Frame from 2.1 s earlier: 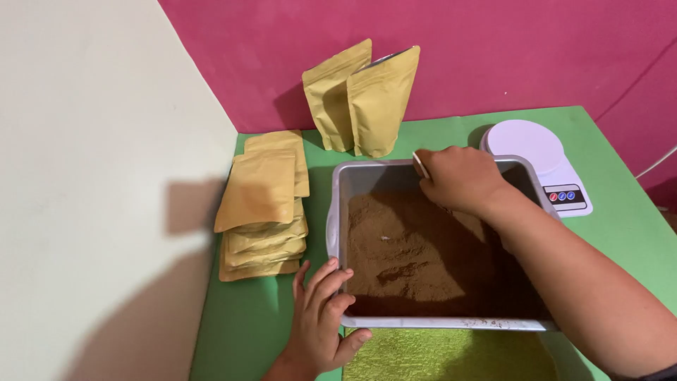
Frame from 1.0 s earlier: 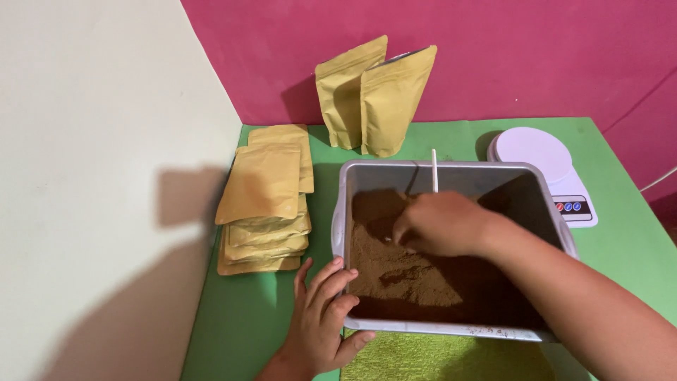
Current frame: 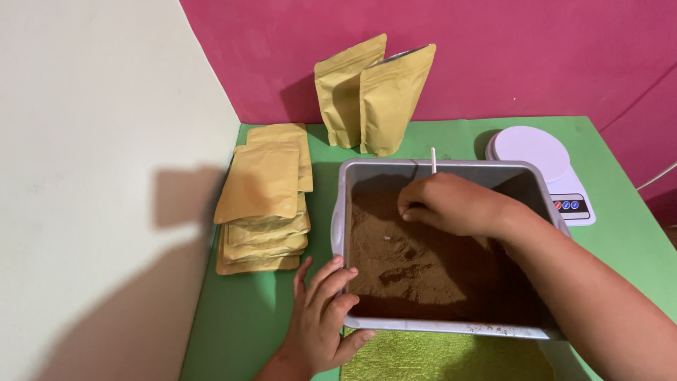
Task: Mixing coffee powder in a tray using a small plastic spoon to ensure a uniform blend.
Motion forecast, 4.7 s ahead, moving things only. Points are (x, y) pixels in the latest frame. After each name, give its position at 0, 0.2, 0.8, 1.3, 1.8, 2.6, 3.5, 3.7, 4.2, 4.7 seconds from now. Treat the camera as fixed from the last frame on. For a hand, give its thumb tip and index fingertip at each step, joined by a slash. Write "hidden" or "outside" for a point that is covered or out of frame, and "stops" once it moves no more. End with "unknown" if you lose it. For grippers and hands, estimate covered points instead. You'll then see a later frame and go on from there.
small white plastic spoon: (434, 169) (434, 169) (434, 169) (434, 169) (434, 169) (434, 169) (403, 191) (409, 190) (397, 219) (402, 214)
left hand: (372, 333)/(356, 304) (372, 332)/(356, 303) (373, 331)/(356, 303) (370, 329)/(353, 302) (369, 331)/(354, 302) (360, 322)/(352, 304) stops
right hand: (408, 216)/(408, 219) (410, 217)/(404, 220) (400, 207)/(385, 200) (398, 220)/(379, 200) (384, 214)/(411, 215) (443, 168)/(456, 172) (386, 200)/(380, 199) (390, 194)/(388, 197) (375, 217)/(374, 210) (384, 222)/(380, 221)

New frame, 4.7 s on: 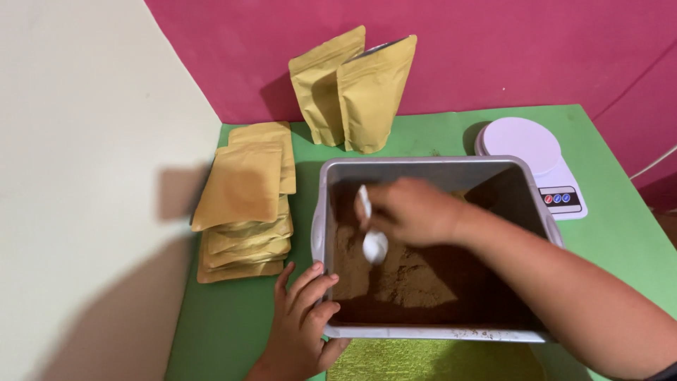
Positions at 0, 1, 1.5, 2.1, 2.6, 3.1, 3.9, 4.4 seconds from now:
small white plastic spoon: (370, 225) (434, 263) (440, 165) (412, 173) (407, 195) (418, 176) (399, 173) (423, 174)
left hand: (347, 328)/(335, 310) (346, 328)/(334, 310) (344, 327)/(334, 313) (344, 344)/(334, 311) (347, 329)/(337, 310) (349, 330)/(338, 310) (347, 324)/(339, 309) (344, 332)/(334, 314)
right hand: (367, 225)/(363, 224) (386, 225)/(387, 220) (426, 179)/(437, 175) (388, 193)/(393, 188) (385, 184)/(383, 173) (420, 158)/(422, 151) (418, 186)/(398, 170) (374, 189)/(382, 187)

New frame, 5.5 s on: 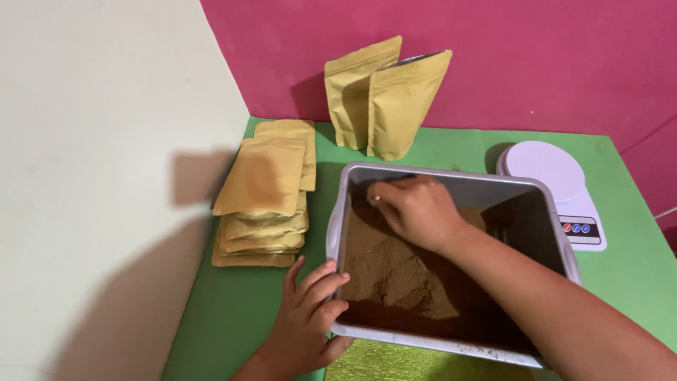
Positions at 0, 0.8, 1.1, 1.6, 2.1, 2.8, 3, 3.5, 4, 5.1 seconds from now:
small white plastic spoon: (378, 200) (393, 192) (391, 186) (393, 188) (406, 188) (382, 195) (395, 184) (364, 202) (374, 202) (364, 212)
right hand: (381, 200)/(375, 200) (395, 190)/(397, 189) (391, 185)/(399, 182) (392, 184)/(399, 175) (406, 181)/(420, 180) (380, 196)/(388, 193) (396, 182)/(405, 178) (388, 210)/(368, 203) (383, 205)/(374, 201) (376, 225)/(361, 223)

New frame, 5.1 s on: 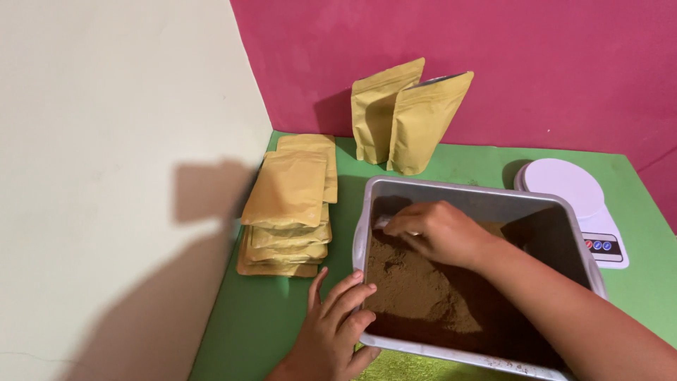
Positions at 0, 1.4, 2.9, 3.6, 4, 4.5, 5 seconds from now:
small white plastic spoon: (387, 223) (407, 231) (446, 221) (452, 199) (480, 203) (465, 219) (458, 201)
right hand: (400, 236)/(385, 234) (405, 235)/(402, 239) (444, 219)/(430, 206) (446, 198)/(443, 193) (493, 212)/(500, 213) (460, 222)/(456, 220) (475, 206)/(472, 211)

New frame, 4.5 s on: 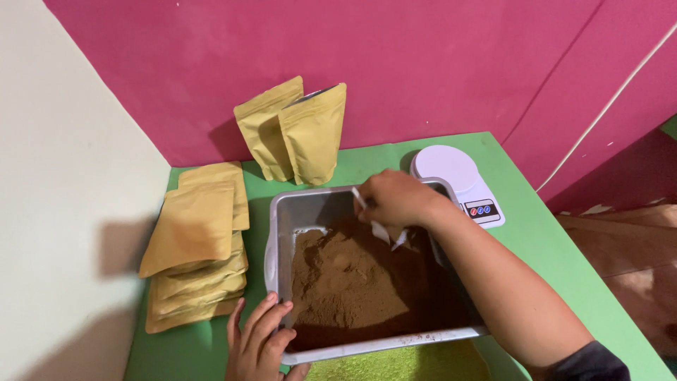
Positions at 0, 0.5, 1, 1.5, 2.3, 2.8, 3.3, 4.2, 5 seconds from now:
small white plastic spoon: (369, 214) (362, 198) (372, 219) (413, 215) (437, 258) (430, 272) (420, 273) (445, 281) (465, 284)
right hand: (365, 217)/(363, 216) (377, 200)/(377, 205) (377, 220)/(384, 225) (435, 218)/(420, 222) (452, 262)/(438, 273) (429, 271)/(426, 275) (417, 271)/(422, 269) (443, 284)/(441, 283) (488, 268)/(478, 277)

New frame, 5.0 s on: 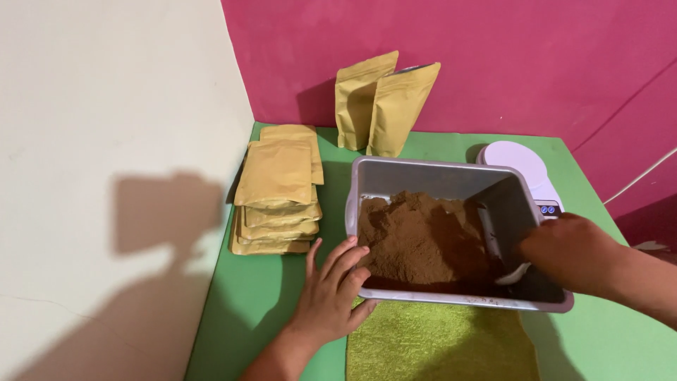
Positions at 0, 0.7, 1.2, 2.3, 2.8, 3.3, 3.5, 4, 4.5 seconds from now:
small white plastic spoon: (521, 270) (436, 259) (414, 262) (392, 264) (415, 243) (404, 266) (420, 225) (436, 261) (432, 273)
right hand: (549, 258)/(537, 266) (458, 262)/(443, 255) (421, 264)/(412, 258) (398, 256)/(383, 267) (437, 231)/(433, 229) (410, 261)/(396, 263) (431, 213)/(438, 212) (442, 244)/(439, 242) (431, 263)/(439, 265)

